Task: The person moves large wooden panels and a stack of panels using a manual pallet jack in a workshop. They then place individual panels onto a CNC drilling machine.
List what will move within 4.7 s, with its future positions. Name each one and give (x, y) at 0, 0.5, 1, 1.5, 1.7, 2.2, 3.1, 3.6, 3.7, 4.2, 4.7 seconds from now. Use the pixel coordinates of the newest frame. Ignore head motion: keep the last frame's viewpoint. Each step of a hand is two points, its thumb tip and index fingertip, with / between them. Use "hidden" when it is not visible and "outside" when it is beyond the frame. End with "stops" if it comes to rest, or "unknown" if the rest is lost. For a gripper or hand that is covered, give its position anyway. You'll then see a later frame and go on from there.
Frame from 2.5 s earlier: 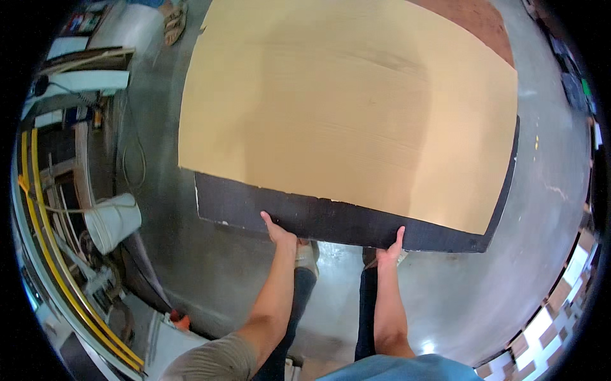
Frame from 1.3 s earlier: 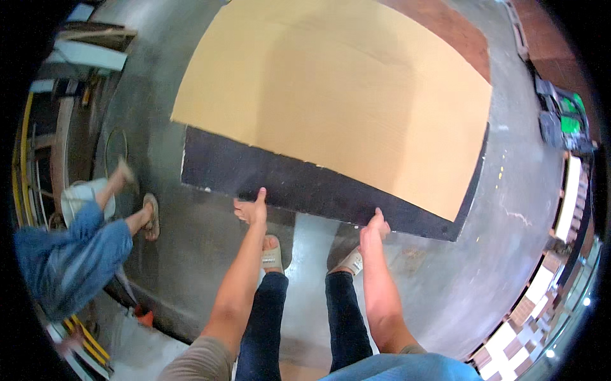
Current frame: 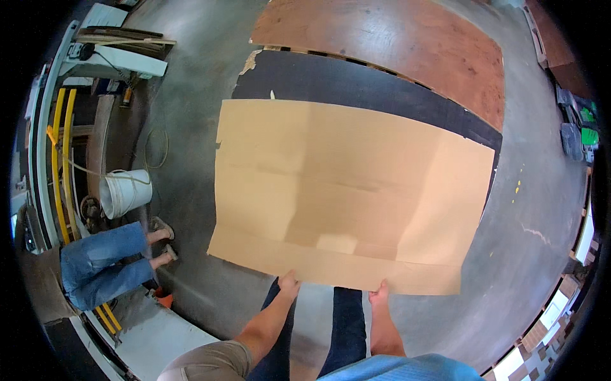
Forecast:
tan cardboard sheet: (348, 190) (351, 160) (359, 150) (359, 150) (359, 150) (359, 150) (334, 144) (323, 145) (326, 140) (340, 135) (341, 132)
reddish-brown wooden panel: (391, 43) (391, 43) (391, 43) (391, 43) (391, 43) (391, 43) (353, 55) (347, 53) (353, 51) (353, 13) (353, 13)
left hand: (294, 268)/(292, 265) (287, 235)/(286, 231) (303, 287)/(301, 281) (284, 297)/(284, 283) (232, 260)/(235, 249) (163, 146)/(166, 146) (271, 31)/(268, 37) (272, 42)/(271, 42) (275, 42)/(274, 43) (238, 60)/(232, 64) (234, 63)/(228, 65)
right hand: (387, 277)/(381, 272) (386, 257)/(380, 252) (366, 272)/(365, 275) (361, 331)/(359, 334) (321, 311)/(313, 309) (214, 192)/(227, 196) (242, 70)/(248, 69) (212, 93)/(214, 94) (214, 92)/(217, 93) (266, 178)/(277, 193) (304, 211)/(308, 220)

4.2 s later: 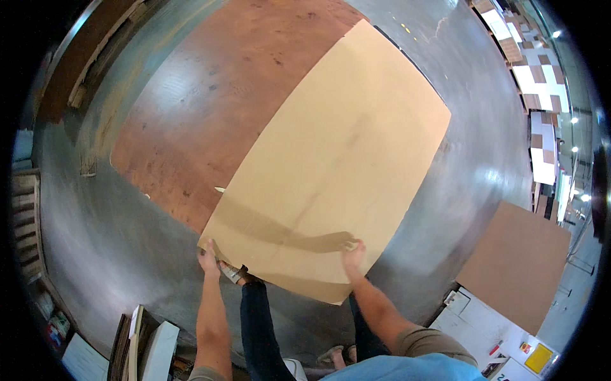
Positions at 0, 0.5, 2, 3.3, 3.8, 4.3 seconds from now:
tan cardboard sheet: (334, 167) (324, 163) (339, 147) stops
left hand: (208, 239)/(204, 245) (207, 243)/(202, 249) (251, 316)/(236, 311) (40, 248)/(41, 241) (26, 151)/(31, 150) unknown
right hand: (341, 246)/(357, 240) (378, 222)/(382, 221) (343, 250)/(357, 228) (61, 189)/(73, 196) (77, 135)/(82, 141) (89, 116)/(98, 125)

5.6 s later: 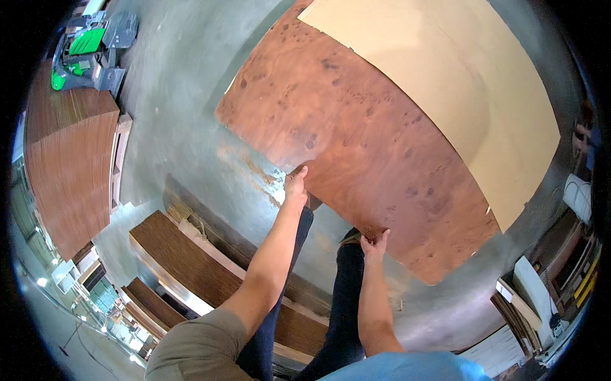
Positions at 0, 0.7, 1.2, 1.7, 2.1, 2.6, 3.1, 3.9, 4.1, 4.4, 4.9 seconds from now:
tan cardboard sheet: (458, 81) (458, 81) (458, 81) (458, 81) (458, 81) (441, 54) (416, 61) (379, 40) stops
reddish-brown wooden panel: (358, 152) (380, 170) (387, 176) (380, 168) (363, 153) (302, 142) stops
left hand: (308, 165)/(306, 164) (288, 157)/(301, 157) (285, 153)/(291, 154) (285, 149)/(295, 151) (296, 165)/(299, 168) (350, 227)/(349, 228) (353, 217)/(355, 217) (294, 275)/(295, 258) (265, 319)/(262, 290) (127, 323)/(125, 299) unknown
right hand: (390, 228)/(378, 222) (398, 244)/(390, 235) (396, 244)/(392, 232) (400, 242)/(393, 231) (407, 235)/(407, 246) (450, 126)/(437, 127) (421, 145)/(419, 145) (378, 220)/(383, 229) (374, 260)/(381, 257) (266, 222)/(277, 222) (193, 151)/(214, 148)

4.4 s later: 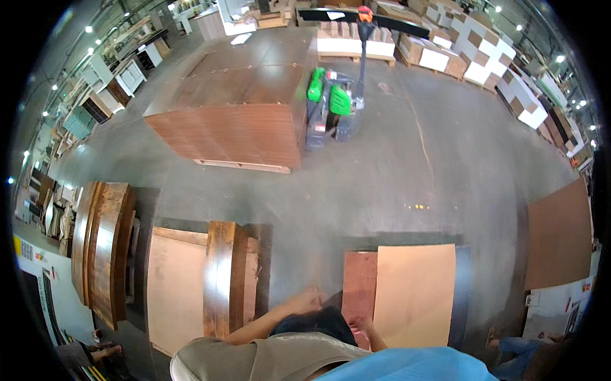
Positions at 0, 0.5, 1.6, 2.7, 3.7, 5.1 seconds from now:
green pallet jack: (334, 100) (334, 100) (346, 92) (328, 96) (331, 87) (336, 96)
stack of dark brown panels: (234, 105) (234, 105) (234, 105) (234, 105) (388, 20) (367, 8)
left hand: (321, 308)/(323, 300) (287, 71)/(286, 48) (377, 31)/(374, 35) (421, 61)/(420, 59) (419, 74)/(416, 72) (444, 79)/(443, 77)
right hand: (353, 318)/(351, 320) (357, 280)/(358, 284) (420, 68)/(421, 72) (422, 42)/(413, 48) (426, 59)/(422, 59) (444, 64)/(435, 66)

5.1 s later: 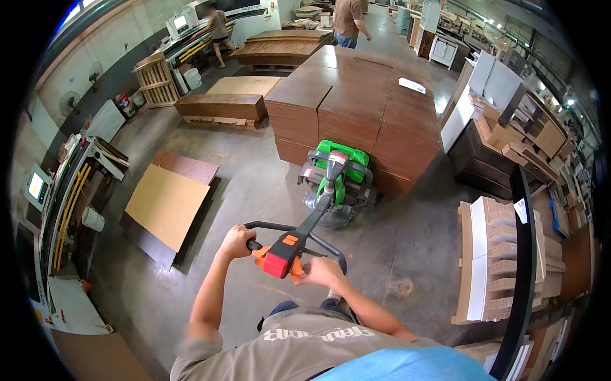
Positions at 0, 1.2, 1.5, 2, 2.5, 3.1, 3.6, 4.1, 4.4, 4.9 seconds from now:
green pallet jack: (336, 176) (198, 328) outside hidden hidden hidden hidden hidden hidden hidden
stack of dark brown panels: (358, 105) (288, 148) (264, 221) (234, 380) outside hidden hidden hidden hidden hidden
left hand: (251, 244)/(250, 240) outside outside unknown
right hand: (298, 283)/(308, 273) outside/(225, 380) outside unknown

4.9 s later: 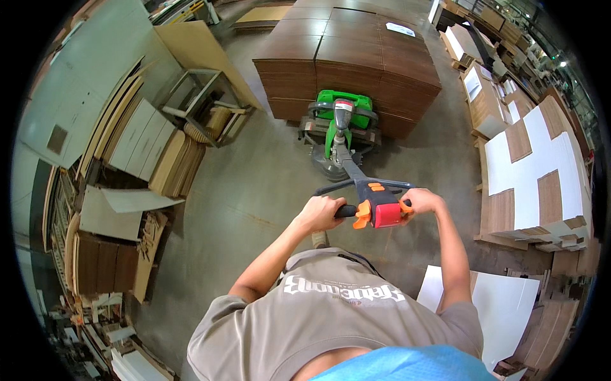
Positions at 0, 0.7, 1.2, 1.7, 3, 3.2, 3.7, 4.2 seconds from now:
green pallet jack: (341, 124) (367, 262) (341, 327) (340, 353) (392, 306) (425, 288) (468, 235) (477, 184)
stack of dark brown panels: (346, 62) (382, 200) (350, 296) (355, 330) (403, 231) (430, 214) (458, 168) (453, 118)
left hand: (342, 219)/(341, 209) (353, 345)/(356, 336) outside/(323, 379) (299, 378)/(303, 378) (310, 293)/(318, 290) (351, 291)/(359, 287) (442, 276)/(445, 272) (492, 250)/(489, 245)
right hand: (404, 223)/(405, 209) (419, 341)/(421, 325) outside/(374, 379) outside (346, 346)/(335, 342) (389, 336)/(380, 335) (481, 289)/(476, 293) (520, 241)/(515, 245)

